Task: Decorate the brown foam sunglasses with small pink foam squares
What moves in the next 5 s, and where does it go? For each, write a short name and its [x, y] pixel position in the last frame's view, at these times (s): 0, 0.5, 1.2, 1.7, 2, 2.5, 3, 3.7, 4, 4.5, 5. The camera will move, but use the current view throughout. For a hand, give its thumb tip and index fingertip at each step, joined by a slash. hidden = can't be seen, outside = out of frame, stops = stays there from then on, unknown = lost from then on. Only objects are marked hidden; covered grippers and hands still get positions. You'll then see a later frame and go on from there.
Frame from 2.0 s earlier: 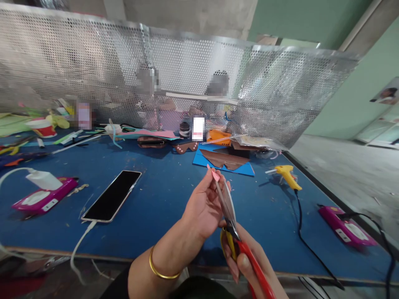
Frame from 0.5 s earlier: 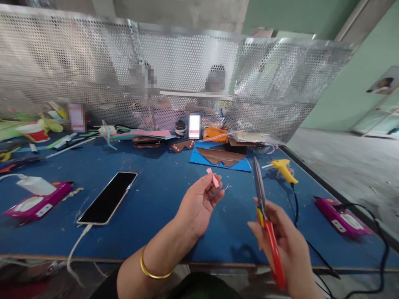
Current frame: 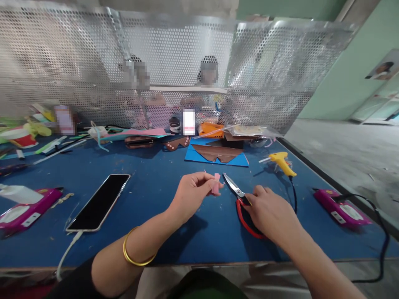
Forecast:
small pink foam strip: [216, 184] [216, 187] [216, 187] [218, 190] [220, 186] [220, 187] [217, 195] [213, 185] [214, 184] [217, 183] [219, 186]
left hand: [219, 180]/[220, 190] [220, 183]/[220, 191] [221, 182]/[220, 190] [221, 182]/[225, 191] [224, 190]/[226, 197] [222, 188]/[220, 196] [220, 189]/[220, 197] [216, 182]/[215, 185] [217, 183]/[216, 186] [219, 185]/[219, 188] [220, 188]/[221, 191]
right hand: [243, 202]/[243, 201] [225, 181]/[214, 174] [226, 179]/[218, 177] [223, 179]/[222, 186] [224, 180]/[221, 186] [221, 182]/[221, 188] [220, 183]/[219, 186] [220, 189]/[214, 191] [218, 190]/[214, 191] [219, 186]/[221, 189] [221, 186]/[220, 189]

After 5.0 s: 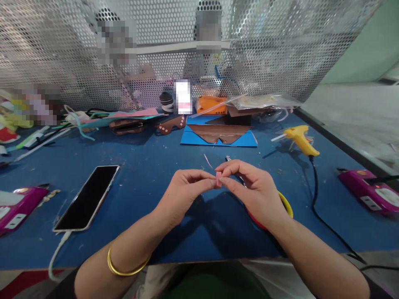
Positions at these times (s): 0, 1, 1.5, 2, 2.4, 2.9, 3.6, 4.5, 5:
red and yellow handled scissors: [250, 193] [250, 193] [250, 193] [250, 193] [250, 193] [250, 193] [250, 193] [250, 186] [299, 227]
small pink foam strip: [219, 179] [219, 184] [218, 185] [220, 178] [221, 178] [216, 180] [213, 172] stops
left hand: [220, 181]/[222, 185] [219, 186]/[222, 192] [217, 186]/[221, 192] [222, 179]/[222, 185] [221, 179]/[220, 188] [213, 178]/[214, 184] [220, 174]/[214, 174] [217, 175]/[212, 175] [216, 175]/[211, 176]
right hand: [221, 178]/[221, 182] [221, 179]/[223, 183] [221, 180]/[226, 170] [223, 174]/[227, 168] [226, 172]/[219, 168] [221, 179]/[219, 181] [220, 176]/[218, 182] [270, 205]/[256, 183] [321, 257]/[266, 216]

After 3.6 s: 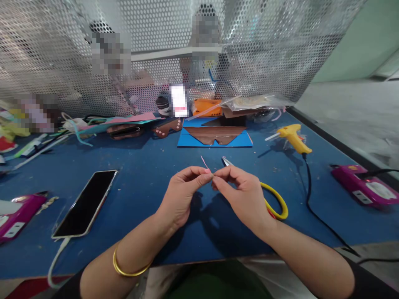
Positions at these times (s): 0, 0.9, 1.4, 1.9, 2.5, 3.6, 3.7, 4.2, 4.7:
red and yellow handled scissors: [247, 189] [246, 185] [287, 220] [277, 240] [282, 247] [281, 243] [282, 244] [282, 244] [277, 242]
small pink foam strip: [208, 173] [207, 174] [207, 174] [208, 176] [209, 178] [212, 180] [212, 180] [212, 181] [215, 189]
left hand: [215, 175]/[209, 175] [211, 176]/[207, 176] [210, 176]/[206, 177] [210, 180]/[207, 178] [212, 182]/[209, 178] [214, 183]/[211, 180] [214, 183]/[210, 180] [215, 184]/[211, 181] [218, 193]/[215, 189]
right hand: [215, 177]/[213, 183] [266, 203]/[252, 183] [309, 251]/[260, 214] [323, 234]/[249, 252] [334, 240]/[258, 261] [329, 241]/[251, 251] [333, 244]/[251, 250] [329, 246]/[253, 251] [299, 239]/[248, 253]

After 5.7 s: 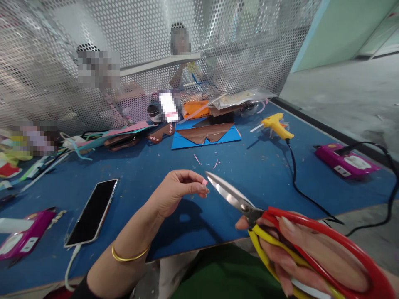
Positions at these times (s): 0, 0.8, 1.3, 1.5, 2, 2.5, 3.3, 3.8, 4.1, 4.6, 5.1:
red and yellow handled scissors: [262, 219] [235, 185] [235, 185] [235, 185] [235, 185] [239, 183] [210, 156] [213, 157] [215, 157] [214, 157] [222, 169]
small pink foam strip: [204, 183] [209, 182] [209, 184] [209, 180] [210, 180] [200, 170] [201, 173] [203, 174] [201, 175] [203, 174] [193, 164]
left hand: [208, 186]/[205, 184] [213, 184]/[205, 174] [208, 177]/[210, 179] [208, 175]/[212, 183] [212, 180]/[212, 185] [203, 169]/[203, 173] [202, 172]/[205, 177] [205, 173]/[206, 177] [202, 171]/[206, 177] [205, 173]/[206, 178] [193, 164]/[195, 167]
right hand: [271, 214]/[239, 224] [219, 181]/[218, 183] [211, 179]/[214, 186] [211, 176]/[214, 184] [214, 171]/[217, 178] [259, 197]/[241, 177] [197, 170]/[204, 158] [201, 169]/[206, 158] [202, 168]/[207, 158] [201, 172]/[206, 159] [217, 183]/[215, 166]

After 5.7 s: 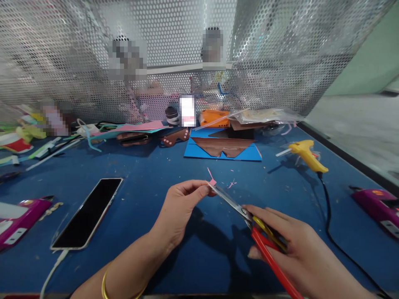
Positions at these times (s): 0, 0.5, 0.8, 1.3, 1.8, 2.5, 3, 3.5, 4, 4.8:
red and yellow handled scissors: [252, 223] [250, 220] [249, 220] [251, 220] [248, 217] [251, 216] [243, 187] [238, 191] [239, 193] [243, 189]
small pink foam strip: [213, 183] [212, 184] [213, 184] [214, 186] [212, 187] [213, 191] [221, 198] [225, 203] [226, 205] [228, 203]
left hand: [212, 184]/[215, 188] [212, 185]/[214, 189] [213, 185]/[214, 189] [216, 186]/[215, 192] [215, 188]/[213, 194] [211, 189]/[212, 193] [225, 196]/[224, 200] [228, 203]/[227, 205] [230, 206]/[229, 210] [232, 203]/[229, 206]
right hand: [248, 244]/[238, 221] [247, 239]/[236, 224] [245, 239]/[239, 228] [245, 237]/[241, 226] [241, 231]/[243, 232] [246, 231]/[242, 216] [230, 200]/[230, 182] [224, 208]/[226, 187] [227, 210]/[227, 191] [230, 206]/[229, 187]

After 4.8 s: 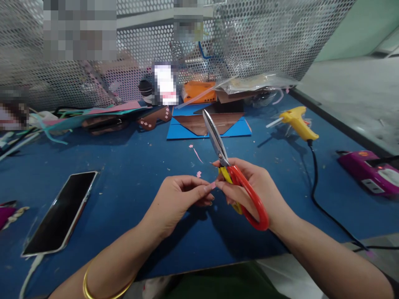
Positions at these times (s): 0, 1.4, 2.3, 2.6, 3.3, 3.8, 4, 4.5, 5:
red and yellow handled scissors: [228, 169] [240, 196] [241, 195] [240, 195] [239, 194] [238, 194] [236, 194] [234, 190] [258, 176]
small pink foam strip: [213, 185] [194, 168] [196, 169] [195, 168] [195, 167] [195, 168] [194, 169] [194, 171] [198, 174]
left hand: [217, 185]/[214, 188] [196, 167]/[198, 168] [198, 171]/[200, 173] [197, 170]/[199, 171] [198, 170]/[198, 171] [199, 171]/[199, 173] [196, 172]/[197, 177] [192, 172]/[193, 175] [184, 160]/[183, 162]
right hand: [215, 188]/[213, 168] [235, 211]/[228, 186] [241, 205]/[233, 183] [238, 207]/[232, 184] [236, 211]/[231, 185] [240, 204]/[231, 185] [237, 205]/[230, 185] [233, 202]/[227, 185] [259, 183]/[264, 169]

